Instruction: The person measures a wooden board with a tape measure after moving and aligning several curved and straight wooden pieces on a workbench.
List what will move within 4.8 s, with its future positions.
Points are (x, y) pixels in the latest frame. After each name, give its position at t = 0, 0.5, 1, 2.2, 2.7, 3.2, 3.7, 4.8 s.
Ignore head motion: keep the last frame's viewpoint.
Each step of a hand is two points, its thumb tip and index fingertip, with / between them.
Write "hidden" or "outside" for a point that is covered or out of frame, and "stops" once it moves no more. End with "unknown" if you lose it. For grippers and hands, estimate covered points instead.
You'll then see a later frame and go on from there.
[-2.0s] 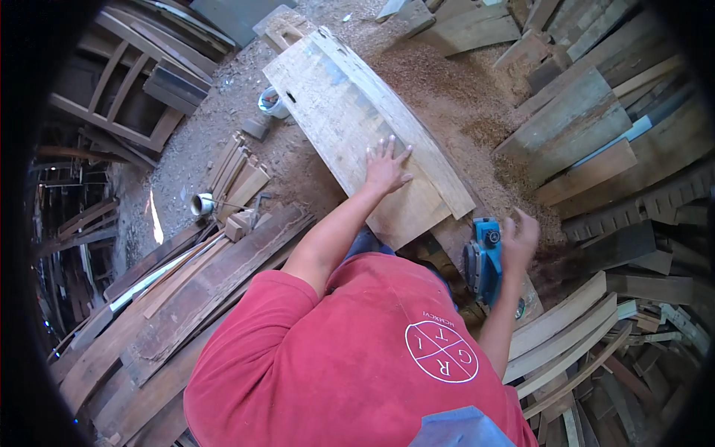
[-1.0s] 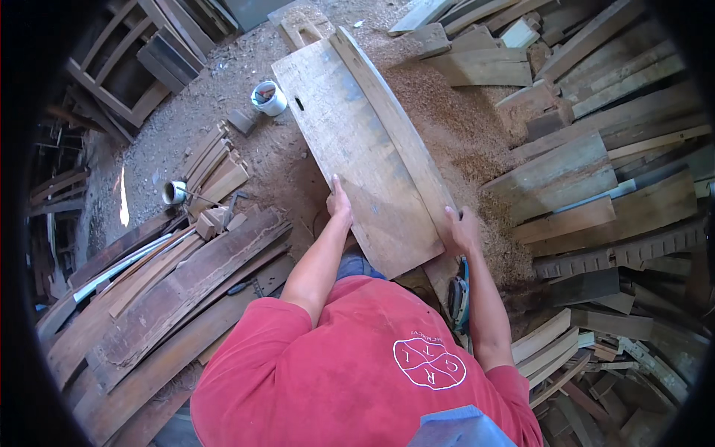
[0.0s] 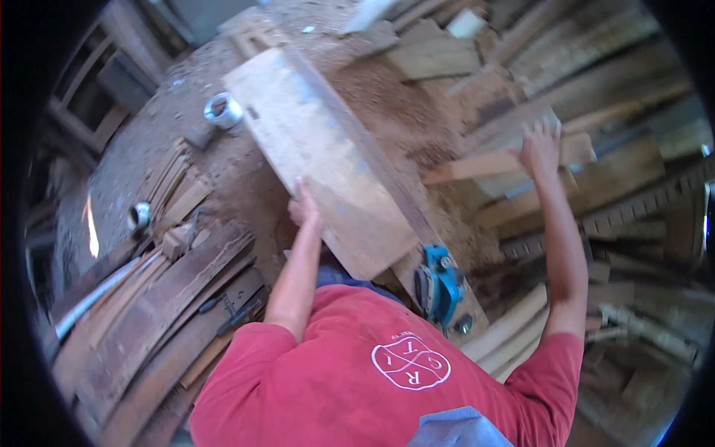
wide plywood board: (321, 165) (337, 127) (316, 109) (295, 92) stops
narrow wooden plank: (508, 163) (506, 144) (506, 144) (506, 144) (500, 128) (455, 70) (382, 7) (335, 85)
left hand: (299, 178)/(302, 200) (321, 151)/(332, 151) (272, 205)/(263, 210) (238, 214)/(234, 220) (223, 199)/(219, 202) (240, 64)/(239, 58) (297, 2)/outside outside
right hand: (510, 147)/(526, 127) (372, 187)/(388, 173) (346, 147)/(360, 134) (545, 109)/(556, 113) (551, 109)/(564, 101) (567, 77)/(601, 76) unknown

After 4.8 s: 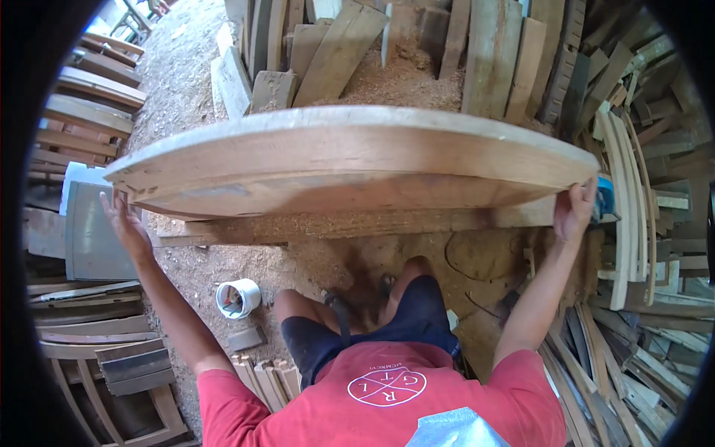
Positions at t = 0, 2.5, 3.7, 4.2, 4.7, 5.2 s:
narrow wooden plank: (352, 143) (337, 117) (369, 170) (371, 178) (301, 376) (402, 382)
blue electric planer: (603, 199) hidden (582, 194) (577, 192) (577, 142) (520, 172)
left hand: (120, 199)/(113, 185) (111, 171)/(114, 150) (179, 214)/(183, 195) (273, 139)/(271, 155) (213, 376)/(214, 371) (444, 390)/(418, 394)
right hand: (575, 185)/(584, 161) (598, 178)/(609, 154) (593, 190)/(608, 173) (583, 192)/(584, 187) (589, 143)/(583, 135) (530, 146)/(496, 119)

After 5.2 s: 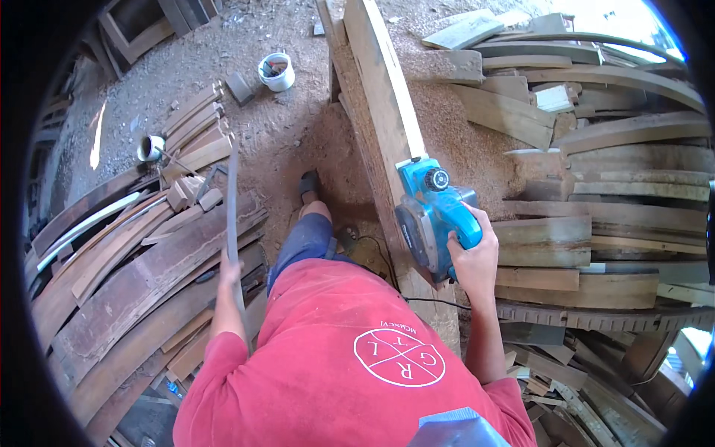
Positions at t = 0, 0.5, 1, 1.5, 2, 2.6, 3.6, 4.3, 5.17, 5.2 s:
narrow wooden plank: (234, 235) (253, 255) (242, 204) (233, 217) (246, 192) (290, 142) (415, 125) (481, 149) (459, 101) (458, 97)
blue electric planer: (433, 219) (408, 115) (381, 29) (385, 32) (434, 207) (456, 316) (449, 326) stops
left hand: (241, 266)/(231, 245) (257, 273)/(258, 274) (245, 225)/(241, 213) (235, 239)/(234, 232) (252, 204)/(253, 201) (334, 25)/(331, 30) (377, 16)/(347, 12) outside outside outside
right hand: (454, 234)/(464, 206) (430, 119)/(438, 100) (397, 17)/(407, 11) (398, 1)/(403, 6) (447, 212)/(460, 196) (455, 326)/(461, 325) (465, 301)/(461, 280) (458, 303)/(476, 315) (473, 315)/(488, 323) (474, 316)/(488, 324)

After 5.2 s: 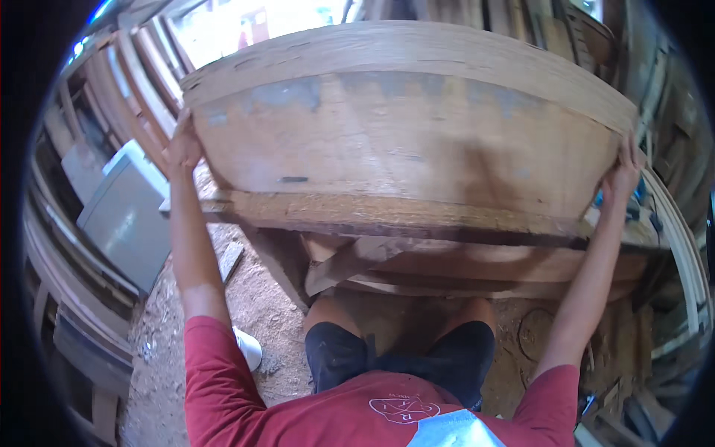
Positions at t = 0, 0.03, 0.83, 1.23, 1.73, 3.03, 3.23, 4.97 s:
narrow wooden plank: (413, 47) (407, 47) (419, 45) (442, 49) (433, 48) (378, 42) (371, 39) (389, 43)
left hand: (187, 110)/(200, 100) (187, 108)/(199, 99) (208, 101)/(209, 98) (182, 109)/(193, 101) (179, 111)/(190, 103) (189, 108)/(194, 99) stops
right hand: (622, 138)/(624, 130) (623, 140)/(624, 131) (646, 151)/(644, 142) (628, 140)/(634, 132) (627, 137)/(631, 131) (630, 143)/(635, 138) stops

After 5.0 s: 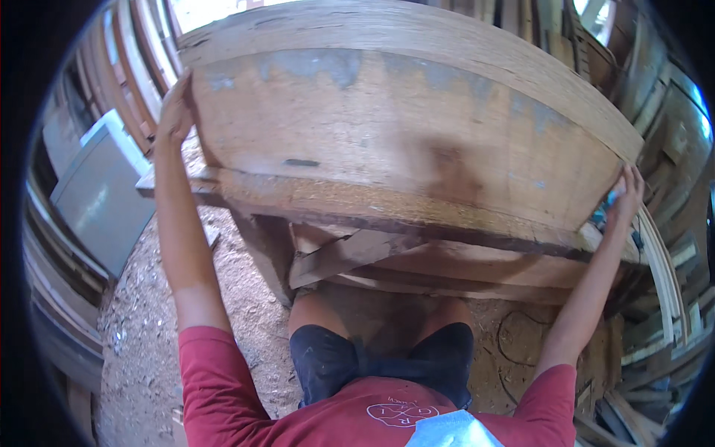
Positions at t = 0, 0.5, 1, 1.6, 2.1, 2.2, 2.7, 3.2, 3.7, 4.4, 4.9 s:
wide plywood board: (402, 129) (402, 129) (402, 129) (402, 129) (365, 171) (363, 182) (377, 220) (360, 225) (356, 151) (349, 105) (351, 198)
narrow wooden plank: (430, 34) (420, 31) (419, 28) (380, 29) (356, 41) (349, 42) (332, 78) (331, 86) (288, 49) (289, 54) (310, 137)
left hand: (187, 72)/(203, 65) (195, 66)/(209, 63) (197, 63)/(215, 54) (190, 71)/(202, 65) (186, 80)/(200, 75) (185, 90)/(201, 85) (190, 147)/(199, 158) (220, 372)/(225, 373) (170, 66)/(177, 111) (182, 62)/(174, 116) (170, 94)/(166, 148)

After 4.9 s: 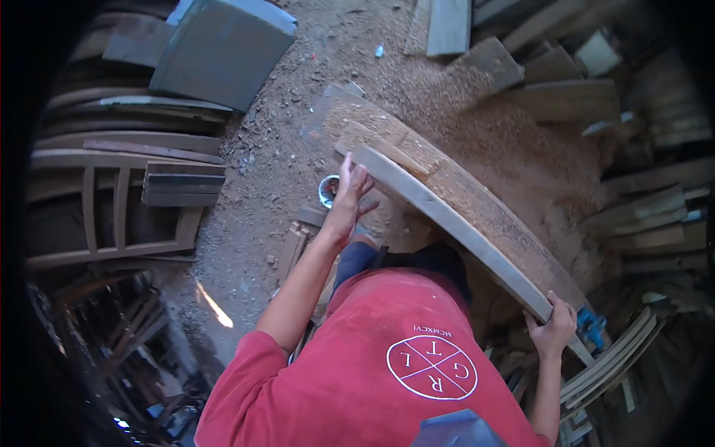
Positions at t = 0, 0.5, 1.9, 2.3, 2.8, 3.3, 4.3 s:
wide plywood board: (464, 244) (399, 274) hidden hidden hidden hidden hidden
narrow wooden plank: (458, 227) (425, 260) hidden hidden hidden hidden hidden
left hand: (355, 170)/(348, 162) (214, 231)/(221, 222) outside outside outside unknown
right hand: (536, 315)/(551, 296) (312, 215)/(314, 206) outside/(367, 1) outside unknown

